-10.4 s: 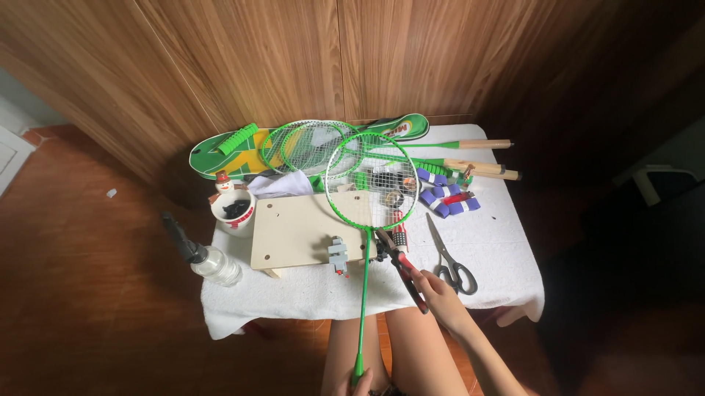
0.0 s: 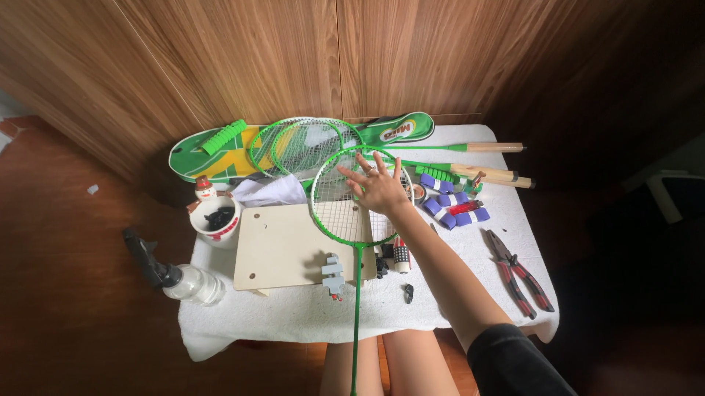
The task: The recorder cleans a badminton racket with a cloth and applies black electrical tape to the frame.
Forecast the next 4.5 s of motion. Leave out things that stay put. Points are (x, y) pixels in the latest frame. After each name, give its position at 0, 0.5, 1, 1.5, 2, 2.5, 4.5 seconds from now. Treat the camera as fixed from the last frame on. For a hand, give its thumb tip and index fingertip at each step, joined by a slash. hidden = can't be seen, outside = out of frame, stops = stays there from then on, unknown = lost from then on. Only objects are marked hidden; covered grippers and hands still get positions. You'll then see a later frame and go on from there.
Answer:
green and white badminton racket: hidden hidden (376, 93) outside outside (468, 1) (341, 189)
right hand: (348, 184)/(339, 167) (353, 176)/(346, 155) (432, 357)/(415, 345) outside outside outside (450, 341)/(438, 324)

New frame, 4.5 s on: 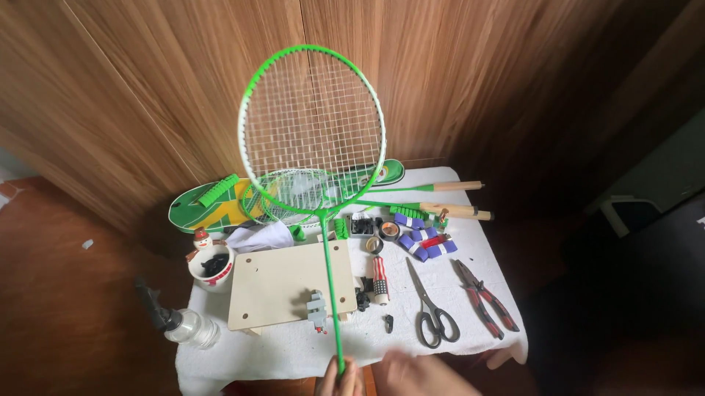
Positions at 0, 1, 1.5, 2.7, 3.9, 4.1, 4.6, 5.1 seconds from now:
green and white badminton racket: (324, 218) (339, 233) (348, 242) (336, 250) (332, 254) stops
black electrical tape roll: (389, 231) (418, 252) (405, 335) (422, 345) (390, 362) (388, 360) (391, 335) (394, 353)
right hand: (418, 341)/(409, 328) (409, 267)/(409, 258) (407, 352)/(396, 346) (452, 359)/(431, 376) (395, 395)/(397, 383) (399, 388)/(405, 393) (405, 366)/(414, 326) (400, 349)/(393, 334)

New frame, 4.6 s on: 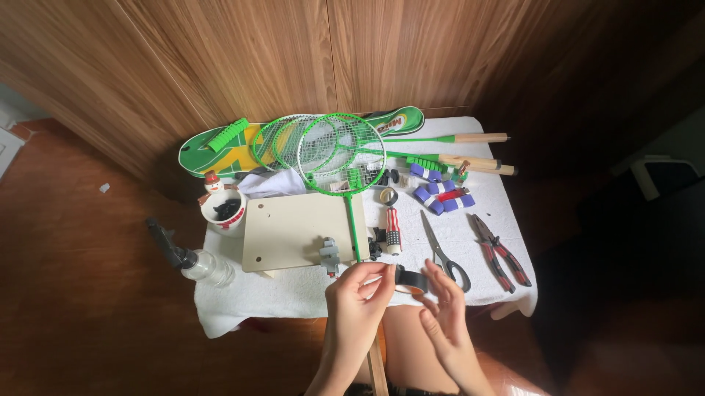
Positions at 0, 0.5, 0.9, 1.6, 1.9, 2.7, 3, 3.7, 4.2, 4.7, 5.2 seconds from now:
green and white badminton racket: (348, 198) (348, 198) (348, 198) (348, 198) (348, 198) (347, 199) (355, 183) (366, 222) (365, 234) (375, 240) (376, 241)
black electrical tape roll: (411, 280) (410, 298) (406, 317) (412, 313) (416, 304) (442, 311) (444, 305) (397, 255) (396, 257) stops
left hand: (395, 274)/(393, 270) (385, 273)/(391, 261) (405, 293)/(403, 289) (409, 291)/(404, 287) (417, 288)/(416, 274) (354, 224)/(342, 228) (365, 219)/(361, 221) (362, 259)/(375, 251) (363, 272)/(370, 262) (371, 278)/(375, 268) (372, 279)/(375, 270)
right hand: (422, 311)/(432, 273) (415, 294)/(408, 280) (421, 307)/(397, 295) (416, 329)/(405, 295) (424, 307)/(415, 292) (450, 297)/(439, 299) (454, 290)/(441, 296) (410, 258)/(403, 261) (388, 270)/(385, 261) stops

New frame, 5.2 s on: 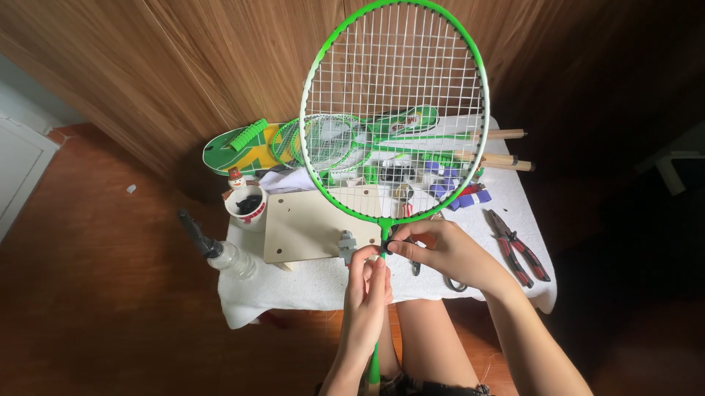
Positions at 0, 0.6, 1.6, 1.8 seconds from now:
left hand: (382, 263)/(385, 256) (382, 264)/(386, 256) (377, 265)/(370, 252) (393, 270)/(376, 250)

